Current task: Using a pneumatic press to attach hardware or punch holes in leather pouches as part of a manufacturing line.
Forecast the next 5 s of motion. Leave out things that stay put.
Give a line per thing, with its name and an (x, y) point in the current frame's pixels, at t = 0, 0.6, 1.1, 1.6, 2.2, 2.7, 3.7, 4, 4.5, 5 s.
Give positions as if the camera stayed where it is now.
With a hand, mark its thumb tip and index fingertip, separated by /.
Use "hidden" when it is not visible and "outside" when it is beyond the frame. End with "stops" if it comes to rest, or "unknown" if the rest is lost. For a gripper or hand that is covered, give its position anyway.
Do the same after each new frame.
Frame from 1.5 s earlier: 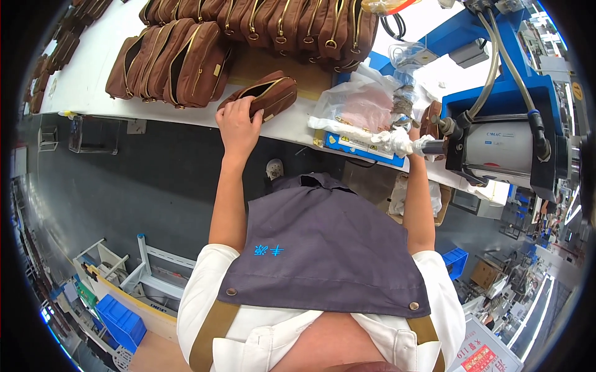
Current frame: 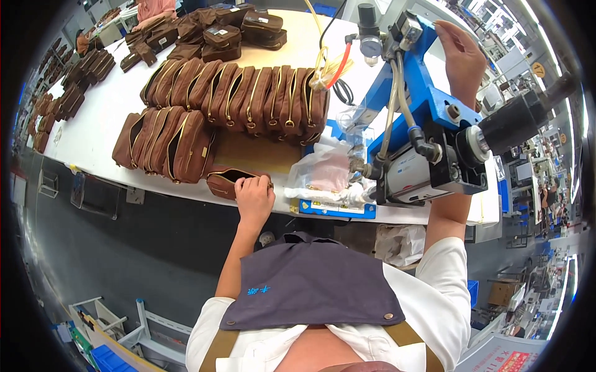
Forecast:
brown leather pouch with gold zipper: (235, 183) (236, 185) (235, 186) (236, 187) (234, 188) (230, 190) (258, 203) (333, 244) (354, 229) (357, 217)
left hand: (269, 188)/(267, 182) (269, 189)/(268, 185) (270, 188)/(268, 187) (270, 190)/(268, 190) (269, 192)/(267, 191) (261, 191)/(257, 191) (286, 203)/(283, 196) (326, 228)/(327, 225) (358, 207)/(355, 205) (369, 185)/(366, 188)
right hand: (439, 29)/(440, 22) (439, 25)/(434, 20) (429, 23)/(429, 21) (431, 22)/(428, 19) (429, 21)/(428, 19) (396, 208)/(398, 202) (292, 203)/(293, 191) (328, 241)/(324, 206) (358, 227)/(367, 212) (370, 206)/(371, 198)

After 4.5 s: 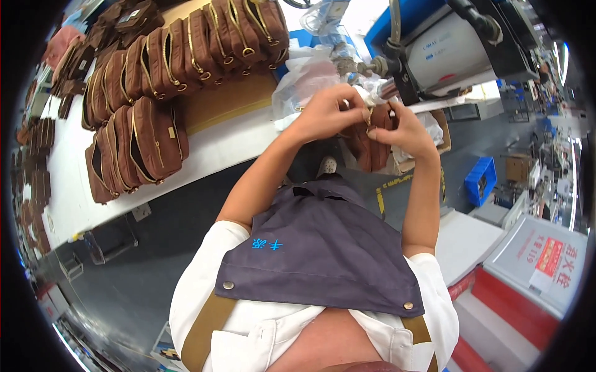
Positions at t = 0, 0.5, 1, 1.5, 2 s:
brown leather pouch with gold zipper: (369, 139) (366, 124) (359, 121) (423, 149) (477, 88)
left hand: (365, 114)/(360, 112) (366, 85)/(364, 90) (360, 83)/(357, 89) (347, 145)/(343, 142) (386, 79)/(387, 72)
right hand: (372, 135)/(375, 116) (376, 109)/(373, 98) (370, 108)/(366, 93) (450, 120)/(435, 133) (479, 95)/(473, 90)

